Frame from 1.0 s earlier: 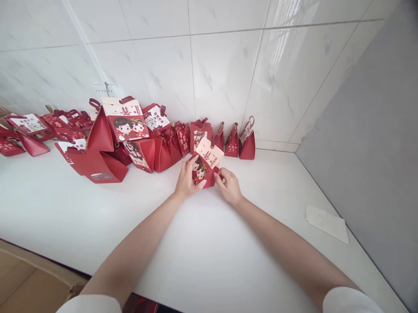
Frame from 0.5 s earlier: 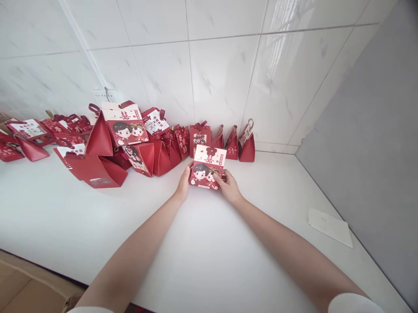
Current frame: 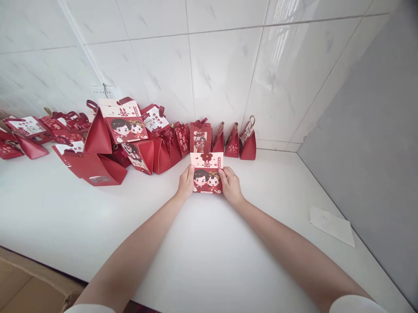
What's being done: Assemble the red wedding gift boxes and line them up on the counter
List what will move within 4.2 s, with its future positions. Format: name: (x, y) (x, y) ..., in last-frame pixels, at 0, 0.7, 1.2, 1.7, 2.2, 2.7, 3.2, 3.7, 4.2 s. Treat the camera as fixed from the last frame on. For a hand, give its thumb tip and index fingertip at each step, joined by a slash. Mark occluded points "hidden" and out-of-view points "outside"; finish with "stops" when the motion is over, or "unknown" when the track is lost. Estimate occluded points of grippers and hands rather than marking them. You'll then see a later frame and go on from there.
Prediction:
left hand: (193, 166)/(199, 166) (191, 164)/(196, 166) (188, 163)/(197, 164) (194, 167)/(200, 168) (197, 175)/(198, 174) (198, 183)/(198, 180) (197, 172)/(201, 175) (209, 181)/(208, 165) (201, 173)/(203, 166)
right hand: (221, 170)/(218, 177) (223, 168)/(215, 171) (220, 168)/(214, 172) (224, 168)/(218, 171) (223, 170)/(222, 175) (224, 182)/(223, 181) (228, 170)/(229, 180) (220, 177)/(220, 161) (214, 182)/(214, 168)

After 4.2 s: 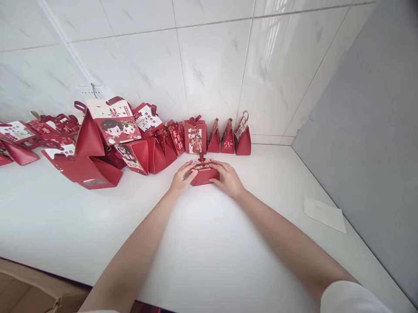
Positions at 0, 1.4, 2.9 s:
red and cream gift box with cartoon couple faces: (204, 173) (202, 167) (195, 176)
left hand: (196, 171)/(198, 163) (186, 162)/(192, 158) (175, 170)/(174, 160)
right hand: (210, 179)/(209, 165) (216, 168)/(214, 161) (215, 171)/(213, 166)

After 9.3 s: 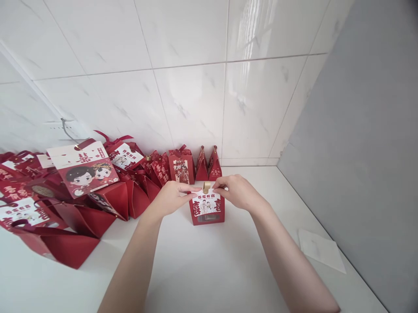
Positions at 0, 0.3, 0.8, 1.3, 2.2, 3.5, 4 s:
red gift box with window, white label and gold handle: (207, 207) (207, 209) (210, 210) (209, 210) (200, 213) (203, 209) (203, 210)
left hand: (197, 193)/(202, 189) (209, 198)/(205, 199) (211, 200)/(204, 205) (210, 197)/(208, 201) (187, 180)/(183, 195) (200, 196)/(201, 198) (199, 196)/(198, 201)
right hand: (217, 189)/(215, 195) (214, 193)/(215, 198) (208, 188)/(206, 180) (209, 183)/(211, 183) (204, 190)/(192, 186) (207, 197)/(207, 195) (206, 196)/(205, 199)

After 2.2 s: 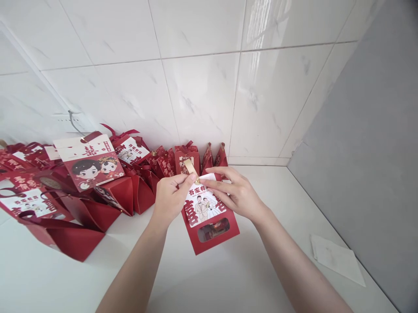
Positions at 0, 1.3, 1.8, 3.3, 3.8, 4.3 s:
left hand: (195, 178)/(190, 193) (208, 195)/(208, 197) (207, 194)/(205, 200) (210, 201)/(211, 203) (217, 202)/(213, 205) (217, 199)/(214, 202)
right hand: (214, 189)/(201, 184) (215, 196)/(216, 194) (214, 195)/(213, 198) (217, 198)/(201, 185) (228, 193)/(221, 195) (235, 193)/(227, 189)

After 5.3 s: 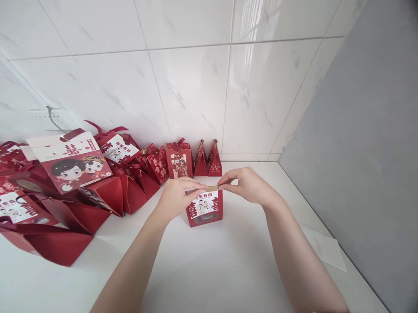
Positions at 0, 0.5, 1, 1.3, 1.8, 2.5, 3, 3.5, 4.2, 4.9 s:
red gift box with window, white label and gold handle: (204, 208) (206, 206) (205, 208) (205, 197) (203, 203) (207, 213) stops
left hand: (204, 190)/(207, 186) (211, 188)/(211, 188) (209, 188)/(210, 187) (191, 189)/(191, 182) (183, 175)/(185, 172) (206, 197)/(206, 198) (205, 198)/(210, 196) stops
right hand: (223, 186)/(219, 188) (222, 187)/(220, 189) (216, 188)/(215, 191) (225, 175)/(218, 171) (210, 185)/(201, 178) (216, 191)/(205, 189) (215, 196)/(207, 198) (213, 197)/(212, 203) (214, 196)/(217, 204) (211, 197)/(211, 200)

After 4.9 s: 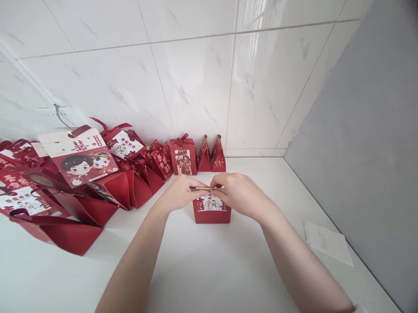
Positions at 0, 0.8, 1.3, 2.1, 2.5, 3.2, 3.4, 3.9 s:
red gift box with window, white label and gold handle: (212, 206) (213, 205) (216, 188) (216, 188) (210, 166) (208, 180) (210, 193) (215, 192)
left hand: (210, 191)/(213, 192) (211, 188)/(214, 186) (199, 178)/(199, 167) (208, 191)/(212, 185) (193, 165)/(193, 165) (197, 176)/(200, 181) (203, 186)/(205, 193) (201, 184)/(205, 190)
right hand: (215, 190)/(215, 193) (220, 182)/(217, 190) (229, 171)/(225, 175) (229, 184)/(230, 190) (229, 155)/(225, 161) (212, 172)/(218, 147) (211, 175)/(205, 166) (239, 148)/(239, 143)

